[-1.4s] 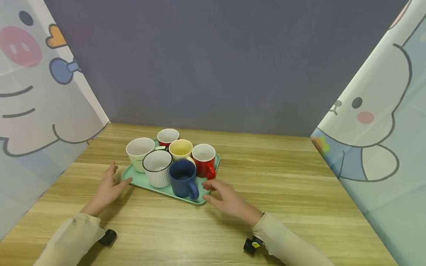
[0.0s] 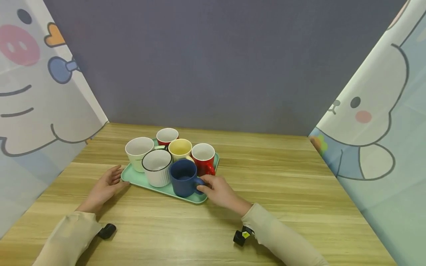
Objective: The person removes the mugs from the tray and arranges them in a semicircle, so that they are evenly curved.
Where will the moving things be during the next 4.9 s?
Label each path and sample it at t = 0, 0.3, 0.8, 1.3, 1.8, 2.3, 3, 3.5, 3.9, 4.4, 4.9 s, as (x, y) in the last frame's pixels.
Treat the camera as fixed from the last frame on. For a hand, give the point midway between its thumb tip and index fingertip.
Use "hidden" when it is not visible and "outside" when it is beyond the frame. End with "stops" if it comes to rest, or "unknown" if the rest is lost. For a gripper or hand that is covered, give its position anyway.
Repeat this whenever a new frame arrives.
dark blue mug: (184, 179) (184, 179) (188, 177) (198, 169) (214, 160) (230, 152) (236, 154) (235, 158) (234, 161) (236, 160) (236, 157)
right hand: (195, 190) (198, 187) (203, 186) (216, 178) (233, 169) (248, 161) (252, 164) (249, 165) (250, 167) (251, 167) (254, 161)

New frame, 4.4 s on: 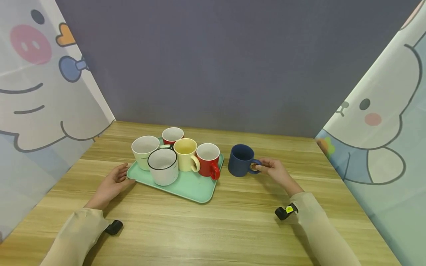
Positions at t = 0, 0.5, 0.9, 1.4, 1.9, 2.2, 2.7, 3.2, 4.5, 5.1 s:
red mug with white inside: (208, 160) (208, 160) (208, 160) (208, 160) (208, 160) (208, 160) (209, 157) (210, 157) (217, 152) (224, 142)
right hand: (256, 168) (259, 162) (263, 156) (246, 161) (223, 172) (215, 175) (210, 173) (214, 171) (228, 162) (236, 153)

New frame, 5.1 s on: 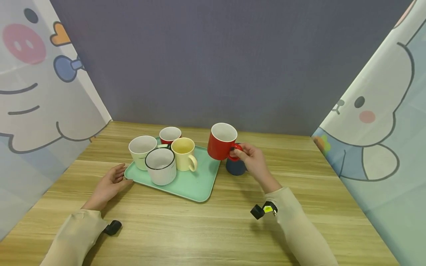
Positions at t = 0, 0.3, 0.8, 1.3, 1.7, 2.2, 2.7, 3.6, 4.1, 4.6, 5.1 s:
red mug with white inside: (222, 141) (227, 135) (244, 128) (253, 127) (255, 131) (252, 139) (250, 145) stops
right hand: (233, 152) (239, 145) (255, 138) (262, 138) (264, 141) (260, 149) (258, 156) (259, 158) (267, 149) (247, 151) (221, 159)

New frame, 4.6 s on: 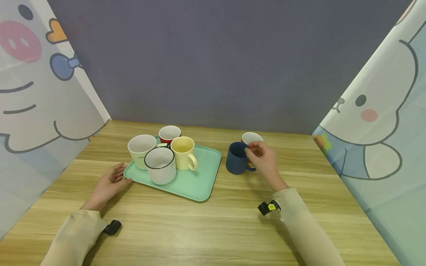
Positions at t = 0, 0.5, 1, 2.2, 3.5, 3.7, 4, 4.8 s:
pale yellow mug: (183, 153) (183, 153) (183, 153) (183, 153) (194, 149) (201, 144) (208, 139) (235, 126)
right hand: (248, 150) (221, 158) (202, 165) (187, 162) (201, 157) (207, 153) (214, 147) (244, 134)

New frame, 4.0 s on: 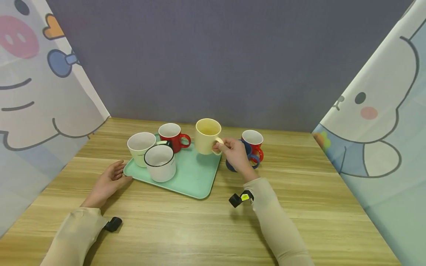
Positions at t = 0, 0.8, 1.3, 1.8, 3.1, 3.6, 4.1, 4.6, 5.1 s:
pale yellow mug: (208, 137) (235, 124) (258, 123) (273, 125) (277, 145) (274, 149) stops
right hand: (214, 146) (244, 132) (267, 132) (282, 135) (284, 154) (281, 158) (280, 159) (279, 160) (289, 155)

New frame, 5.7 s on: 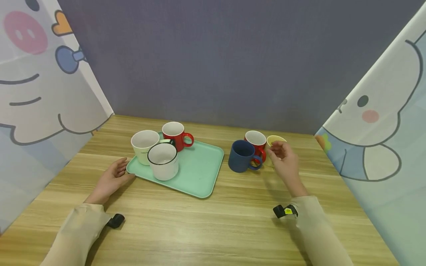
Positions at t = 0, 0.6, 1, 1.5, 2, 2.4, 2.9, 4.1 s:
right hand: (272, 149) (233, 149) (215, 148) (195, 148) (181, 144) (174, 141) (171, 143) (180, 157)

